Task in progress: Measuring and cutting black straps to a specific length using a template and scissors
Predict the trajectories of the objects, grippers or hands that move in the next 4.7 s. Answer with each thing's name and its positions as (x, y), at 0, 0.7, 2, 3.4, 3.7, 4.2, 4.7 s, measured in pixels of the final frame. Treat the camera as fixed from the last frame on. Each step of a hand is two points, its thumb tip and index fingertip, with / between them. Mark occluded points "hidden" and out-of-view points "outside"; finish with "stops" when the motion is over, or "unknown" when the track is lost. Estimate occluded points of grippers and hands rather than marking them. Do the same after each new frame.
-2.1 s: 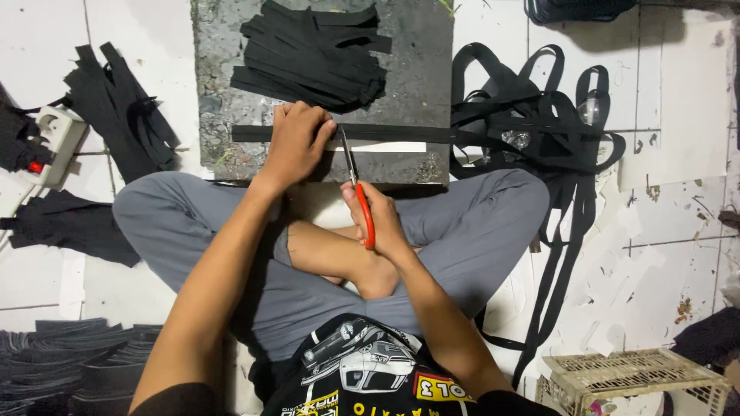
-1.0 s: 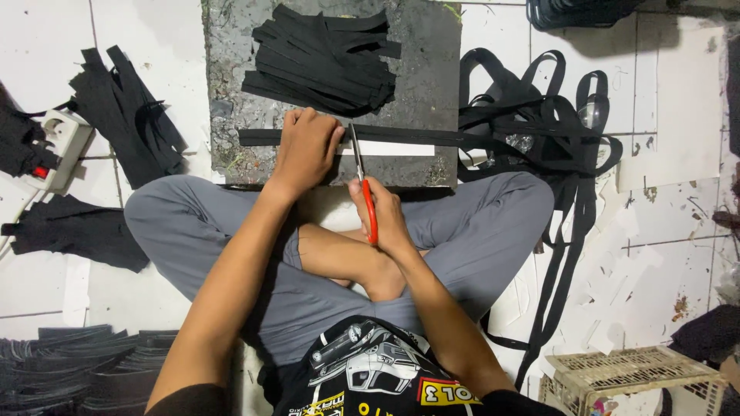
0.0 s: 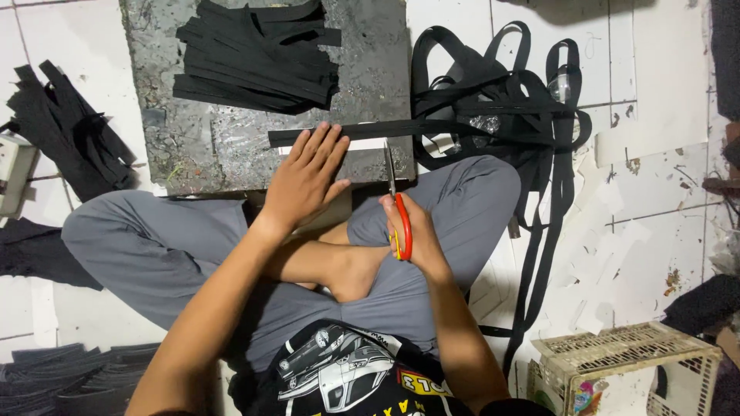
red-handled scissors: (397, 206) (405, 198) (401, 196) (401, 198) (397, 197) (393, 199) (321, 199)
left hand: (353, 180)/(349, 135) (349, 181)/(350, 139) (351, 184)/(348, 138) (349, 185)/(343, 138) (350, 186)/(344, 139) (346, 182)/(340, 137) (294, 129)/(289, 137)
right hand: (388, 200)/(381, 202) (394, 193)/(390, 200) (390, 192)/(388, 197) (391, 195)/(387, 195) (385, 194)/(384, 195) (382, 198)/(381, 200) (309, 201)/(311, 198)

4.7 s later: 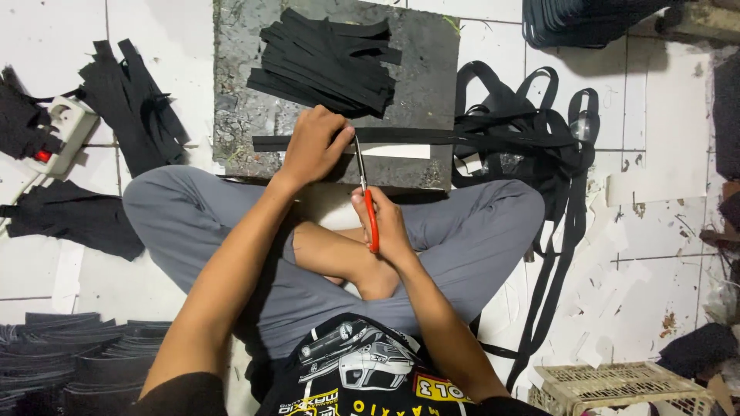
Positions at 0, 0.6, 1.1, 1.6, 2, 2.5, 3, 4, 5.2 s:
red-handled scissors: (367, 196) (365, 189) (363, 186) (362, 184) (364, 190) (431, 206) (432, 202) (443, 204) (439, 200)
short black strap piece: hidden hidden hidden (278, 143) (278, 143) (274, 88) (300, 93) hidden hidden
left hand: (352, 129)/(344, 137) (346, 137)/(340, 143) (346, 135)/(339, 144) (347, 135)/(339, 145) (346, 127)/(339, 142) (356, 87)/(345, 86) (406, 162)/(415, 133) (411, 184)/(411, 145) (411, 181)/(411, 146)
right hand: (357, 197)/(355, 195) (356, 185)/(351, 188) (357, 179)/(349, 183) (357, 179)/(349, 185) (357, 187)/(352, 199) (427, 199)/(413, 202) (425, 198)/(418, 203) (434, 198)/(427, 203) (431, 195)/(424, 199)

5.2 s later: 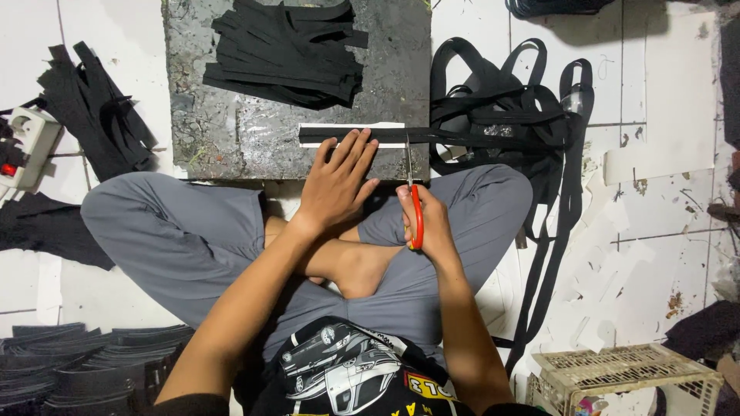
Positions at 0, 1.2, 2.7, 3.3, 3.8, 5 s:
red-handled scissors: (413, 195) (411, 193) (344, 195) (338, 187) (336, 185) (414, 196)
short black strap piece: hidden hidden hidden hidden (246, 140) (258, 91)
left hand: (380, 176)/(377, 140) (404, 169)/(398, 123) (319, 129)/(316, 131) (315, 133)/(312, 135) (315, 131)/(313, 136) (379, 136)/(385, 108)
right hand: (402, 191)/(398, 195) (402, 191)/(398, 195) (335, 195)/(332, 191) (329, 185)/(325, 187) (327, 180)/(323, 187) (405, 190)/(400, 199)

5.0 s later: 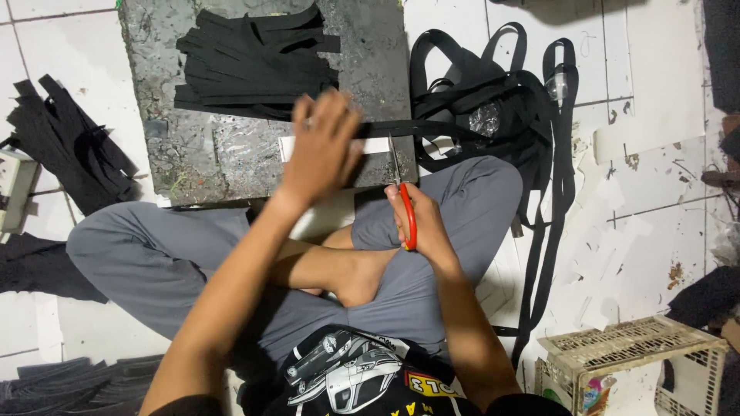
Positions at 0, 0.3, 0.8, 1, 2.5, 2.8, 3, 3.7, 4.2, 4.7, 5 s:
red-handled scissors: (402, 194) (389, 201) (403, 201) (403, 202) (399, 189) (398, 189) (398, 188) (395, 186) stops
left hand: (360, 139)/(362, 110) (370, 183)/(364, 143) (344, 185)/(344, 152) (339, 185)/(340, 152) (383, 169)/(373, 124) stops
right hand: (392, 190)/(389, 199) (379, 201)/(378, 202) (394, 195)/(388, 200) (393, 196)/(388, 201) (387, 189)/(386, 190) (387, 186)/(385, 189) stops

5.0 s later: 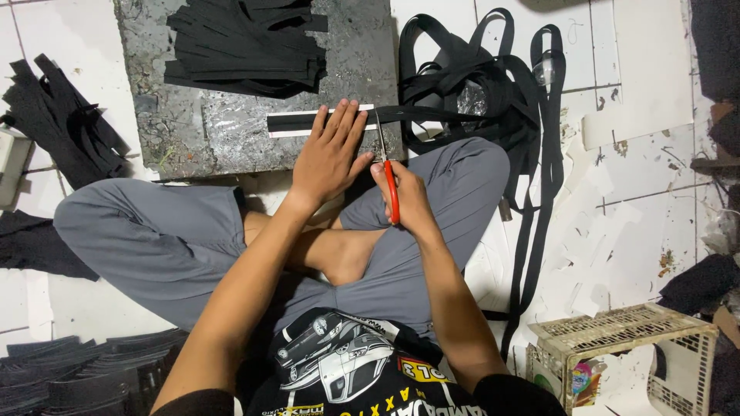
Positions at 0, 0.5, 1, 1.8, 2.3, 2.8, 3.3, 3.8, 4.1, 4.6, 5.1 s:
red-handled scissors: (387, 171) (387, 171) (387, 170) (385, 174) (322, 176) (312, 172) (318, 171) (390, 178) stops
short black strap piece: hidden hidden hidden hidden hidden (212, 134) (211, 134) (210, 82) (214, 83) hidden hidden
left hand: (374, 154)/(366, 110) (373, 153)/(366, 110) (374, 155)/(369, 111) (367, 146)/(360, 105) (294, 111)/(289, 119) (287, 117)/(284, 127) (280, 107)/(276, 114) (306, 65)/(299, 41) (366, 154)/(364, 114) (345, 167)/(336, 124) (378, 160)/(372, 114)
right hand: (376, 169)/(375, 174) (377, 168)/(376, 178) (379, 168)/(380, 179) (376, 173)/(376, 180) (312, 177)/(312, 184) (302, 170)/(306, 185) (309, 172)/(313, 186) (383, 167)/(377, 177) (378, 172)/(377, 185) (382, 172)/(381, 184) (375, 174)/(378, 179)

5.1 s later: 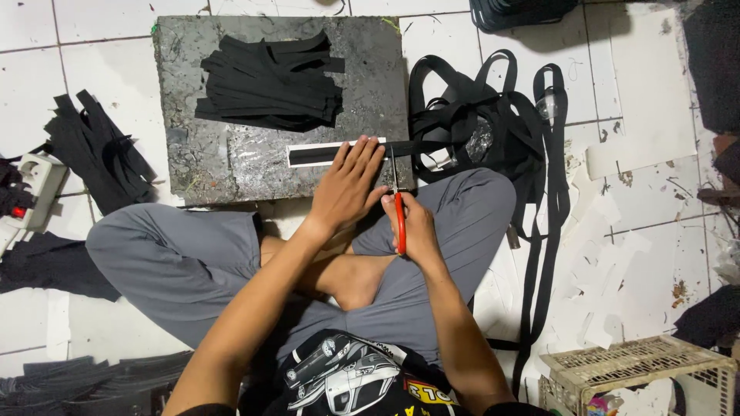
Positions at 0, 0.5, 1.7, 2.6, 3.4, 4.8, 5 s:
red-handled scissors: (398, 202) (399, 202) (396, 198) (318, 202) (318, 199) (397, 204) (399, 198)
long black strap: (405, 148) (405, 147) (403, 145) (392, 140) (393, 134) (408, 134) (407, 134)
short black strap piece: hidden hidden hidden (226, 167) (227, 166) (242, 122) (242, 122)
left hand: (388, 187)/(383, 146) (386, 186)/(380, 145) (383, 185)/(378, 145) (297, 150)/(294, 156) (297, 148)/(292, 152) (365, 178)/(364, 147) (364, 180)/(363, 149)
right hand: (386, 200)/(388, 205) (388, 198)/(388, 206) (387, 195)/(387, 203) (308, 198)/(308, 209) (309, 199)/(314, 211) (392, 190)/(385, 200) (390, 188)/(385, 197)

